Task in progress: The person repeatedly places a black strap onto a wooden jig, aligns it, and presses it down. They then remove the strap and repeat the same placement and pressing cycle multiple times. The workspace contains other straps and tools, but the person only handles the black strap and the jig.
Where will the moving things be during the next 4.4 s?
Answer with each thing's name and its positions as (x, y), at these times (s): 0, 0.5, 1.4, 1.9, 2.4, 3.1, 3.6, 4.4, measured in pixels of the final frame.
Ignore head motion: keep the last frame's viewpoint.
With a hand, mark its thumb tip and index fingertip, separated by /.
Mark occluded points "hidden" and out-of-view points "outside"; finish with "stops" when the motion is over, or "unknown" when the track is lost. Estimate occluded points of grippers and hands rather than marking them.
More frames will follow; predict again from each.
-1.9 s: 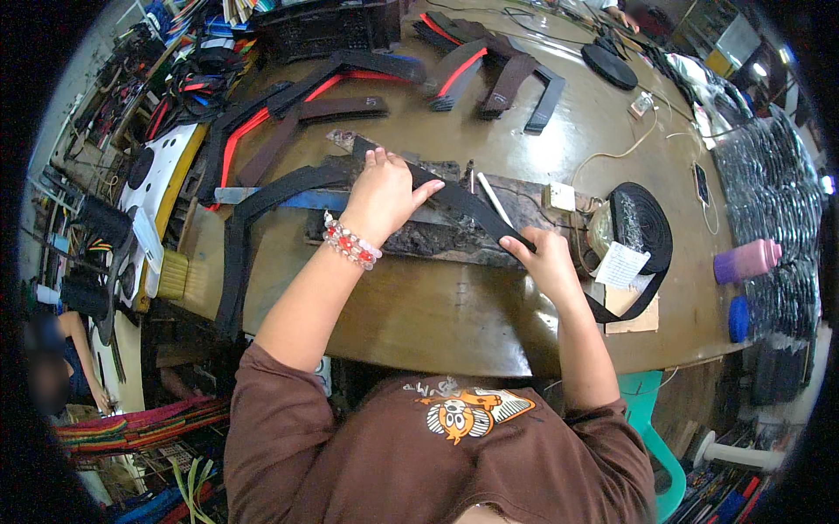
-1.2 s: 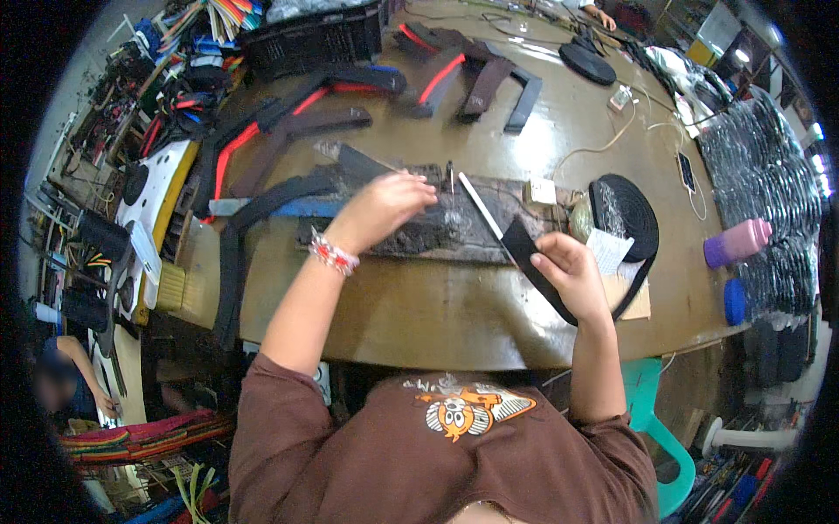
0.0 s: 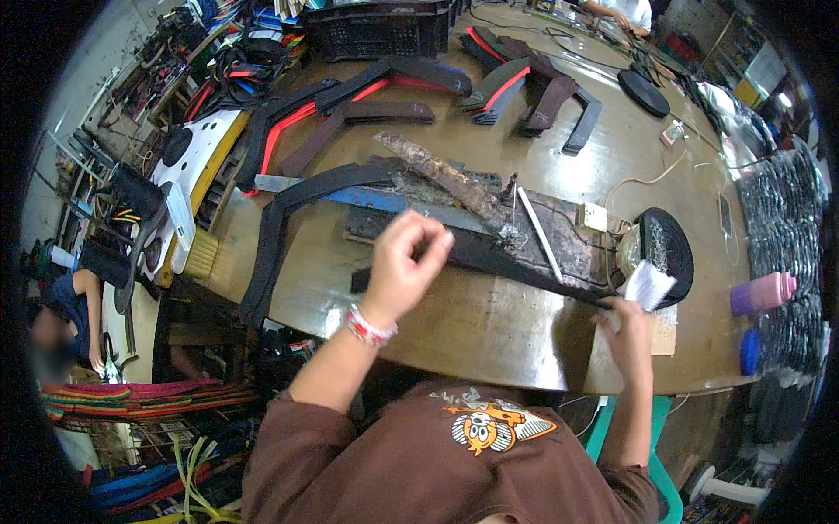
long black webbing strap: (524, 271) (508, 217) (560, 234) (506, 200) (501, 214) (566, 295) (582, 354) (670, 287)
cut black strap piece: (363, 278) (322, 169) (269, 225) hidden hidden hidden hidden hidden
cut black strap piece: hidden hidden hidden hidden hidden (484, 206) (392, 325) (441, 338)
left hand: (446, 238)/(437, 240) (404, 144)/(387, 146) (315, 184)/(301, 175) (431, 184)/(434, 169) (469, 188)/(425, 172) (482, 217)/(482, 205) (477, 289)/(473, 286) (437, 325)/(430, 324)
right hand: (587, 322)/(598, 298) (564, 264)/(583, 267) (576, 262)/(574, 272) (548, 231)/(566, 223) (529, 241)/(541, 251) (568, 301)/(567, 289) (509, 312)/(501, 296) (661, 261)/(669, 246)

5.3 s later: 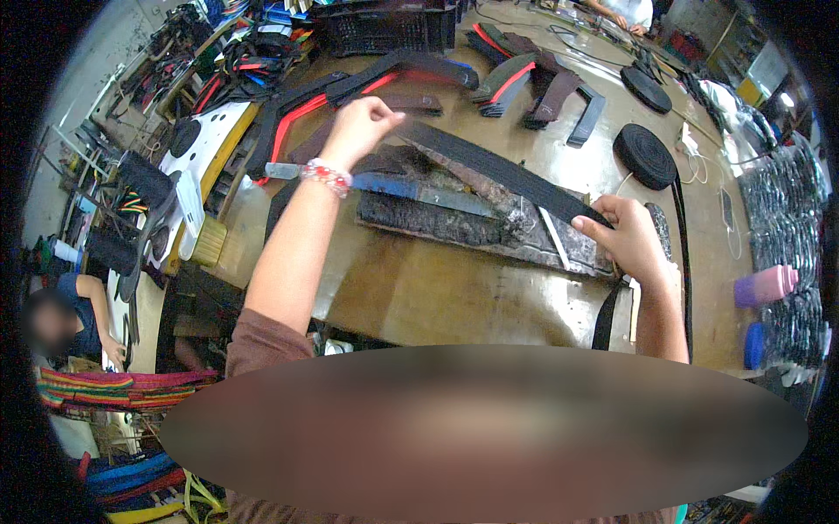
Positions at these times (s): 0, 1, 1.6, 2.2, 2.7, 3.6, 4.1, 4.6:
long black webbing strap: (505, 173) (565, 240) (494, 151) (514, 207) (557, 238) (505, 292) (514, 263) (509, 201)
cut black strap piece: (393, 128) (407, 147) hidden hidden hidden hidden hidden hidden
cut black strap piece: hidden hidden hidden hidden (472, 179) (399, 309) (404, 253) (405, 141)
left hand: (405, 117)/(385, 121) (352, 125)/(337, 132) (430, 124)/(434, 117) (471, 173)/(438, 152) (478, 178)/(447, 147) (486, 280)/(479, 278) (470, 200)/(459, 204) (417, 135)/(395, 134)
right hand: (574, 223)/(588, 220) (578, 254)/(585, 264) (523, 194)/(536, 178) (543, 237)/(556, 243) (560, 245)/(564, 251) (509, 307)/(501, 283) (537, 335)/(534, 294) (564, 260)/(581, 267)

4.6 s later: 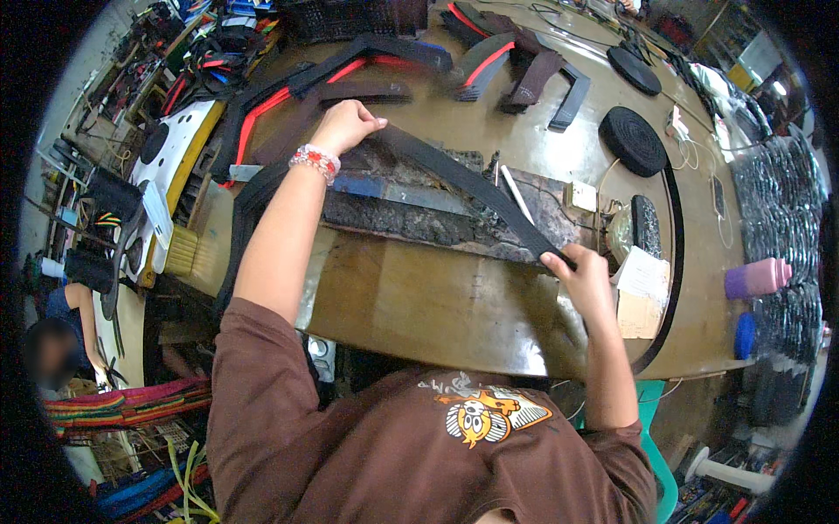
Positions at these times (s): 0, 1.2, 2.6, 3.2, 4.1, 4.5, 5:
long black webbing strap: (485, 193) (469, 154) (529, 292) (557, 331) (491, 192) (489, 201) (589, 257)
cut black strap piece: hidden hidden (456, 189) (373, 312) (375, 131) (375, 133) (251, 184)
left hand: (385, 124)/(364, 123) (388, 124)/(391, 114) (449, 198)/(444, 195) (467, 276)/(459, 273) (383, 122)/(364, 123) (381, 124)/(361, 126) (238, 168)/(227, 176)
right hand: (545, 255)/(564, 262) (517, 203)/(536, 190) (537, 294)/(537, 276) (490, 302)/(482, 283) (573, 259)/(595, 264) (544, 270)/(562, 281) (593, 296)/(597, 313)

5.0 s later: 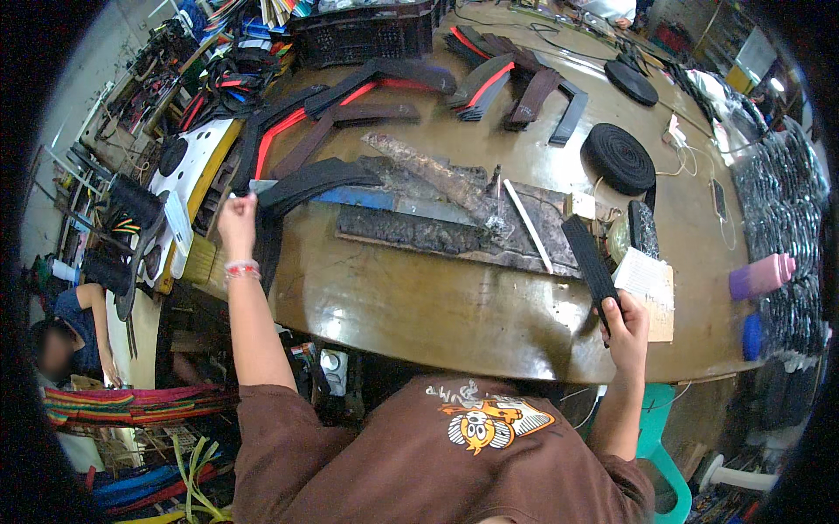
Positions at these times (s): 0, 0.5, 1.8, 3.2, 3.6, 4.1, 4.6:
long black webbing strap: (590, 262) (563, 313) (484, 251) (504, 215) (555, 262) (481, 295) (474, 287)
cut black strap piece: hidden hidden hidden hidden (461, 198) (372, 330) (373, 325)
left hand: (257, 183)/(246, 191) (498, 311)/(507, 315) (297, 270)/(301, 261) (462, 186)/(421, 163) (460, 200)/(462, 189) (452, 280)/(446, 279) (461, 283)/(452, 277)
right hand: (595, 299)/(600, 316) (628, 184)/(635, 179) (611, 251)/(615, 181) (528, 245)/(541, 249) (560, 278)/(555, 263) (490, 304)/(479, 284) (485, 312)/(477, 289)

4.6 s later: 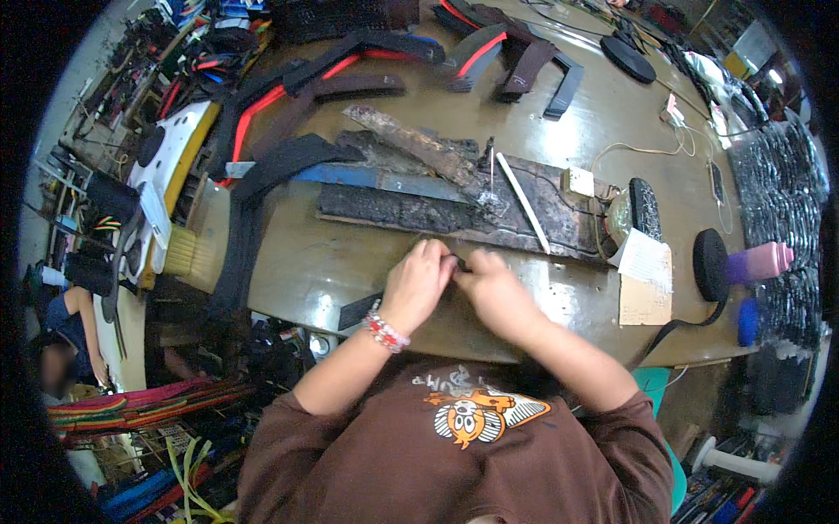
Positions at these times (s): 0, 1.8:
long black webbing strap: (465, 267) (471, 154)
left hand: (452, 263)/(442, 257) (438, 177)/(438, 160)
right hand: (478, 294)/(469, 269) (468, 174)/(480, 167)

